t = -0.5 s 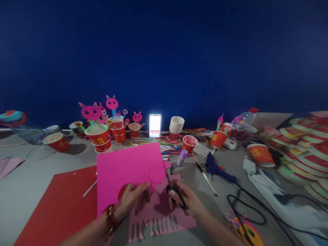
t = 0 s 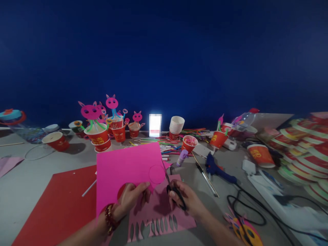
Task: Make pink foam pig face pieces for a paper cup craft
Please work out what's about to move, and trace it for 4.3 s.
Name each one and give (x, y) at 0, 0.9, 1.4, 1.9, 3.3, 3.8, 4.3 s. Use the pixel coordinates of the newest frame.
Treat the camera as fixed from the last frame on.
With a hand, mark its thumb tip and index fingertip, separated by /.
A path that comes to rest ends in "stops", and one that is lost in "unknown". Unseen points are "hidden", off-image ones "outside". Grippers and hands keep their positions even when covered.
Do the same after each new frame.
bright pink foam sheet: (128, 171) (128, 170) (128, 168) hidden (131, 158) (132, 156) (134, 153)
right hand: (168, 190)/(173, 195) (169, 190)/(173, 195) (169, 191)/(173, 195) (169, 192)/(175, 193) (170, 195)/(179, 194) (170, 196)/(180, 194) (172, 198)/(182, 193)

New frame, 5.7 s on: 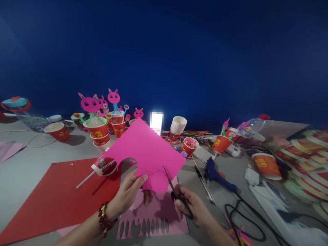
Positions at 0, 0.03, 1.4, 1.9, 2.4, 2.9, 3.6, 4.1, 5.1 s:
black-handled scissors: (175, 193) (175, 193) (175, 197) (175, 198) (175, 199) (175, 199) (174, 196) (171, 198) (171, 199)
bright pink foam sheet: (145, 151) (145, 151) (150, 151) (152, 152) (155, 153) (155, 153) (160, 153) (167, 156) (174, 158)
left hand: (148, 174)/(152, 186) (148, 174)/(152, 185) (147, 175)/(145, 197) (146, 175)/(142, 198) (146, 175)/(142, 195) (145, 175)/(141, 192) (151, 179)/(149, 183) (156, 180)/(150, 200) (157, 185)/(153, 197)
right hand: (176, 201)/(179, 201) (176, 201)/(179, 201) (173, 206)/(182, 205) (171, 210)/(183, 205) (172, 212)/(183, 207) (173, 213)/(185, 208) (170, 207)/(181, 203) (171, 209)/(173, 206) (172, 210)/(172, 206)

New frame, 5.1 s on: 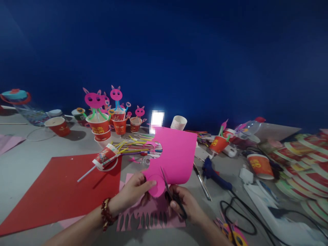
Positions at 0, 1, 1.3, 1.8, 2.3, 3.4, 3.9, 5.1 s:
bright pink foam sheet: (175, 155) (180, 157) (181, 158) (183, 158) (183, 159) (187, 163) (189, 168) (180, 174)
left hand: (158, 180)/(153, 192) (157, 180)/(155, 189) (157, 179)/(154, 187) (156, 179)/(153, 188) (158, 180)/(154, 188) (156, 180)/(152, 186) (156, 179)/(152, 185) (158, 182)/(152, 189)
right hand: (171, 203)/(171, 200) (172, 207)/(175, 202) (170, 207)/(175, 202) (170, 208)/(175, 203) (169, 208)/(175, 203) (170, 209)/(176, 204) stops

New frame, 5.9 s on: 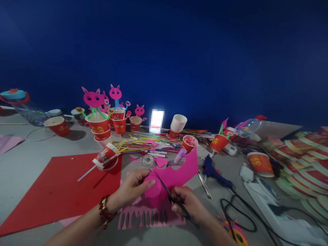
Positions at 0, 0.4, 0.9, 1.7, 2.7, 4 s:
bright pink foam sheet: (179, 175) (178, 177) (175, 179) (174, 179) (174, 182) (173, 184)

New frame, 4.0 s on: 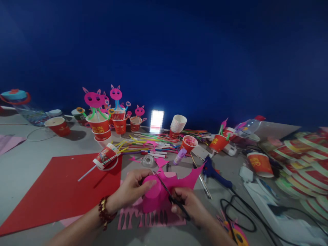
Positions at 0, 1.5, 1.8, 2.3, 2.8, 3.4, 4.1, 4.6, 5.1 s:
black-handled scissors: (171, 196) (171, 196) (171, 196) (171, 196) (171, 197) (170, 196) (170, 196) (170, 196) (189, 188)
bright pink foam sheet: (173, 184) (172, 186) (172, 186) (172, 186) (172, 186) (171, 187) (171, 186) (171, 187) (167, 200)
pink foam circle: hidden hidden hidden hidden hidden (151, 187) (150, 187) (150, 187) (148, 178)
left hand: (157, 179)/(149, 188) (158, 182)/(153, 189) (158, 182)/(153, 188) (158, 180)/(151, 187) (156, 178)/(150, 188) (159, 181)/(152, 190) (157, 181)/(151, 189) (156, 181)/(153, 187) (154, 171)/(151, 178)
right hand: (170, 210)/(177, 205) (171, 212)/(176, 205) (168, 210)/(176, 205) (168, 210)/(176, 205) (171, 215)/(175, 205) (169, 214)/(176, 206) (169, 212)/(177, 205) (168, 211)/(177, 204) (188, 198)/(182, 192)

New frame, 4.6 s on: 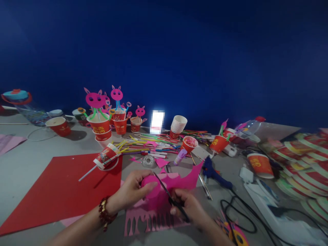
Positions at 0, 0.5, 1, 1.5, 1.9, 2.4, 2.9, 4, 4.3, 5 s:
black-handled scissors: (171, 196) (189, 189) (181, 184) (203, 176) (205, 175) hidden hidden (184, 191) (184, 196) (188, 202)
bright pink foam sheet: (172, 187) (167, 200) (167, 200) (175, 201) (176, 202) (143, 216) (141, 218) stops
pink foam circle: (150, 187) (149, 178) (159, 188) (183, 173) (185, 173) hidden hidden hidden hidden hidden
left hand: (157, 181)/(153, 188) (155, 172)/(151, 178) (163, 185)/(161, 183) (164, 218)/(165, 188) (163, 229)/(168, 190) (107, 219)/(131, 180) (136, 193)/(138, 192) (152, 190)/(149, 195) (148, 200)/(144, 203) (149, 210)/(143, 196)
right hand: (168, 212)/(178, 205) (189, 198)/(182, 193) (168, 193)/(174, 183) (189, 174)/(193, 171) (192, 174)/(196, 172) unknown

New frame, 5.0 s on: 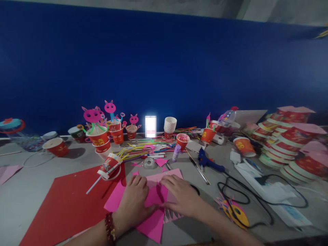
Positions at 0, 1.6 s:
left hand: (157, 206)/(150, 195) (147, 186)/(143, 168)
right hand: (163, 208)/(160, 185) (160, 152)/(160, 153)

